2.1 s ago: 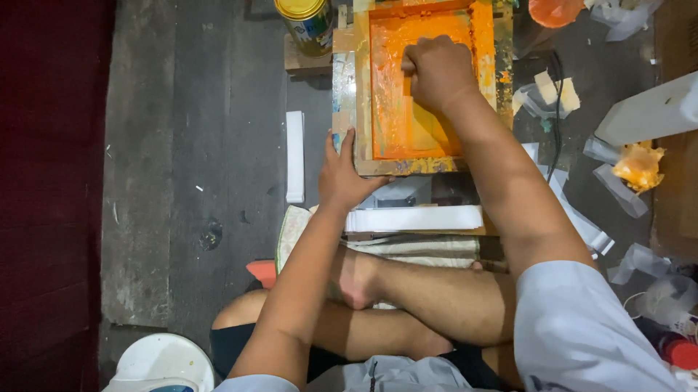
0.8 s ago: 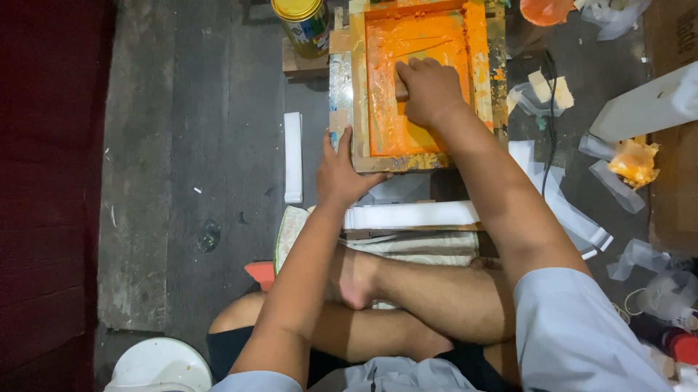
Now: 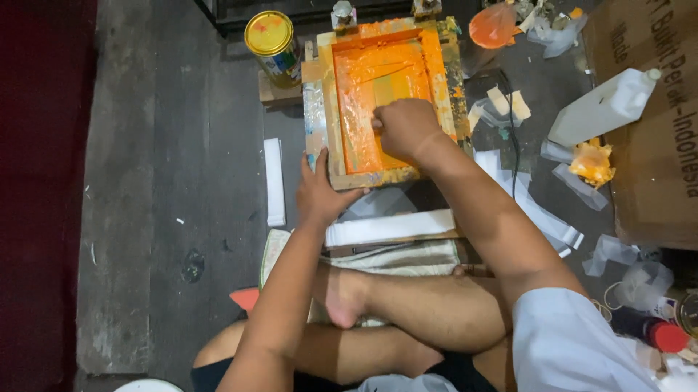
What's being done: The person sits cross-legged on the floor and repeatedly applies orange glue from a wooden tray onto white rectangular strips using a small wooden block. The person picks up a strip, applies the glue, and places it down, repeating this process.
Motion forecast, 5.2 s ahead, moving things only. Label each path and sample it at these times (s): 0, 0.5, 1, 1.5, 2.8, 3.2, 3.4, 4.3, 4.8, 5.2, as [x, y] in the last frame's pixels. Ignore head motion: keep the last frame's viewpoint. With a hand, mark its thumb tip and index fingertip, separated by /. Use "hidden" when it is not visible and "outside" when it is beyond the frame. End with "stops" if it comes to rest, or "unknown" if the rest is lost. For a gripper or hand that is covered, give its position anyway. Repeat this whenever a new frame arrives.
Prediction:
wooden squeegee block: [381, 124] [373, 108] [384, 151] [374, 93] [376, 115] [387, 158] [377, 109] [447, 158] [437, 164] [440, 156]
right hand: [388, 133]/[381, 128] [379, 125]/[367, 97] [394, 163]/[387, 155] [374, 106]/[367, 82] [381, 130]/[378, 116] [390, 162]/[387, 161] [393, 117]/[378, 125] [461, 170]/[446, 139] [431, 183]/[423, 144] [428, 173]/[429, 143]

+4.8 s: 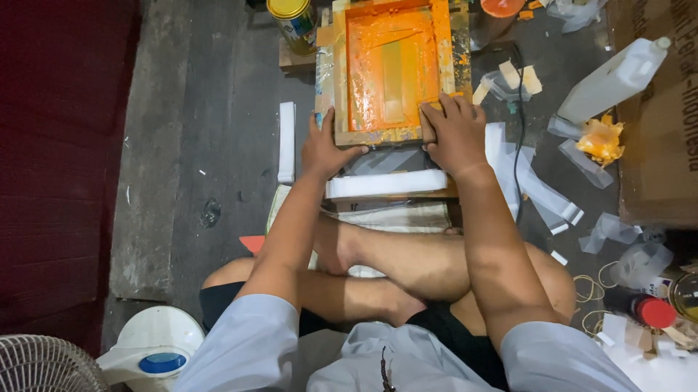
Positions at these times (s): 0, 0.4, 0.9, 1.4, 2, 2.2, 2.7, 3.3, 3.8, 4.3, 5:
wooden squeegee block: [433, 122] [434, 111] [440, 77] [440, 75] [435, 101] [432, 111] stops
wooden screen tray with orange glue: [394, 68] [392, 66] [387, 46] [390, 44] [393, 57] [391, 63] stops
translucent white strip: hidden hidden [392, 128] [396, 125] [392, 185] [381, 185] [381, 169] [387, 164] [353, 175] [354, 175] [359, 176]
left hand: [368, 149]/[330, 107] [364, 143]/[329, 108] [361, 145]/[333, 117] [386, 158]/[393, 143] [345, 193]/[351, 189] [329, 197]/[333, 195] [319, 188]/[314, 183] [322, 185]/[315, 178] [292, 194]/[285, 187] [294, 192]/[291, 186] [295, 194]/[291, 186]
right hand: [429, 145]/[424, 106] [426, 134]/[428, 103] [425, 112]/[438, 80] [425, 112]/[443, 68] [426, 128]/[429, 89] [423, 138]/[425, 96] [389, 175]/[387, 110] [373, 153]/[360, 142] [422, 144]/[410, 130] [421, 167]/[417, 144] [426, 153]/[420, 142]

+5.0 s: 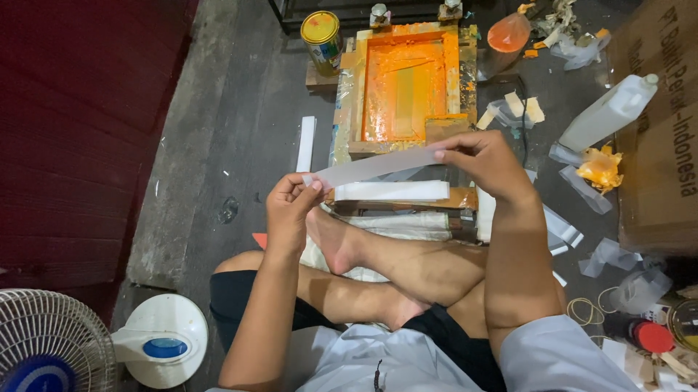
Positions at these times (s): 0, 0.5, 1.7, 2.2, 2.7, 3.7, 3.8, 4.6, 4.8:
translucent white strip: [375, 167] [376, 170] [359, 168] [381, 168] [369, 169] [321, 170] [309, 159] [308, 148] [309, 147]
left hand: [318, 183]/[314, 177] [316, 187]/[317, 182] [382, 167]/[366, 132] [413, 158]/[415, 131] [361, 166]/[366, 141] [279, 200]/[270, 198] [271, 193]/[271, 193] [304, 185]/[305, 175] [306, 183]/[305, 173]
right hand: [435, 154]/[430, 145] [442, 149]/[433, 147] [426, 154]/[425, 146] [421, 162]/[423, 156] [442, 162]/[442, 153] [351, 151]/[349, 150] [327, 139]/[328, 137] [309, 112]/[301, 115] [311, 116]/[302, 117]

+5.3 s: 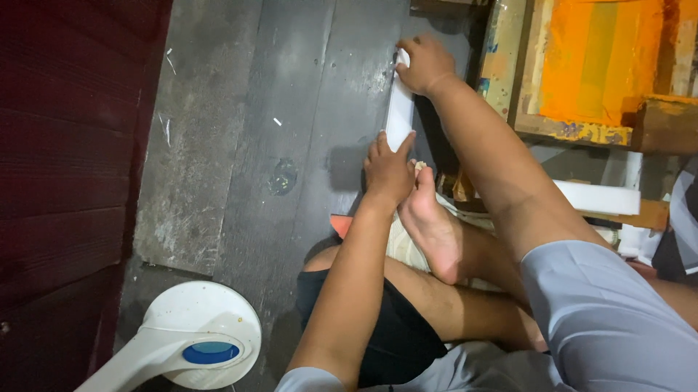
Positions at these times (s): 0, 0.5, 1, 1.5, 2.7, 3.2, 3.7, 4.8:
translucent white strip: hidden hidden hidden hidden [578, 208] [588, 209] [629, 200] [680, 205]
left hand: [411, 161]/[412, 132] [416, 157]/[411, 143] [413, 153]/[411, 128] [441, 170]/[445, 144] [514, 212]/[525, 187] [539, 216]/[553, 188] [546, 195]/[559, 172] outside
right hand: [395, 64]/[398, 42] [387, 79]/[394, 49] [393, 51]/[395, 22] [555, 176]/[562, 141] [645, 231]/[640, 199] [641, 228]/[637, 197] [694, 235]/[694, 195] outside

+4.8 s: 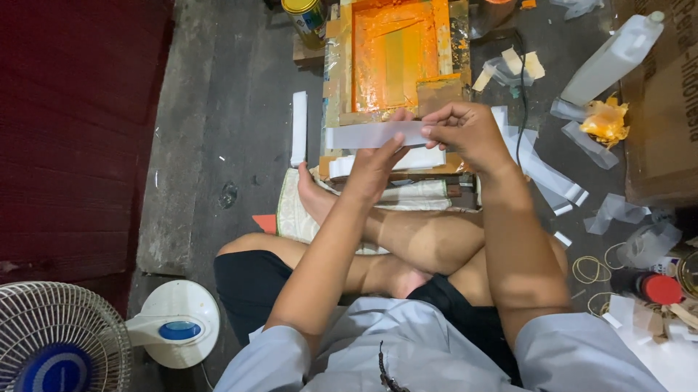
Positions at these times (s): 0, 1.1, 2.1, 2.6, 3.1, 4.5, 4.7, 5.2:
translucent white strip: [377, 135] [396, 127] [404, 120] [406, 121] [419, 122] [410, 132] [404, 131] [382, 130]
left hand: [405, 135]/[401, 112] [346, 130]/[355, 136] [346, 136]/[346, 132] [348, 141]/[345, 136] [360, 142]/[351, 136] [353, 143]/[345, 139] [345, 142]/[337, 137] [326, 140]/[319, 138]
right hand: [425, 132]/[424, 119] [457, 123]/[458, 110] [459, 111]/[462, 105] [457, 109]/[468, 96] [414, 129]/[411, 102] [416, 119]/[408, 112] [419, 118]/[410, 112] [429, 111]/[421, 104]

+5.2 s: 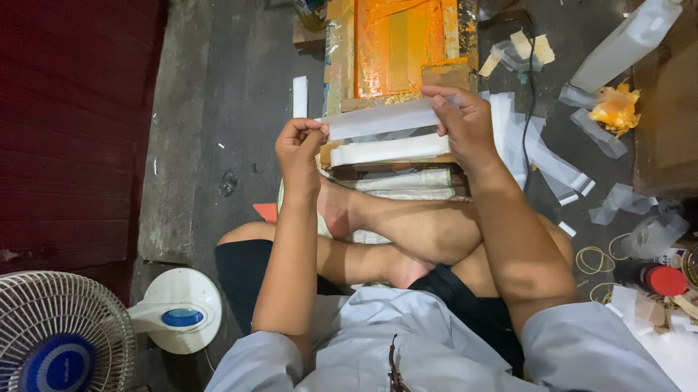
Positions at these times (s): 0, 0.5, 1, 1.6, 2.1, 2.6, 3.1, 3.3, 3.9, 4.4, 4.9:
wooden squeegee block: [446, 74] [446, 74] [435, 78] [432, 82] [435, 49] [441, 10] [442, 8] [443, 8] [444, 11] [436, 41] [435, 72]
wooden screen tray with orange glue: [401, 46] [401, 46] [395, 37] [395, 33] [387, 21] outside outside outside outside [393, 7] [398, 28]
translucent white strip: [385, 118] [384, 125] [364, 103] [334, 127] [349, 137] [374, 94] [394, 70] [397, 68] [395, 69] [393, 81] hidden
left hand: [327, 128]/[320, 125] [333, 152]/[333, 133] [321, 148]/[319, 132] [299, 165]/[299, 153] [314, 174]/[313, 163] [364, 129]/[358, 117] [401, 86]/[388, 80] [406, 82]/[393, 76] [402, 87]/[388, 80] [339, 147]/[341, 142] [347, 135]/[329, 114]
right hand: [435, 97]/[426, 90] [443, 91]/[439, 82] [420, 114]/[420, 56] [433, 103]/[424, 66] [431, 72]/[433, 37] [436, 41]/[443, 12] [435, 39]/[443, 11] [435, 39]/[444, 12] [437, 43]/[444, 14] [435, 67]/[437, 36] [439, 92]/[431, 65]

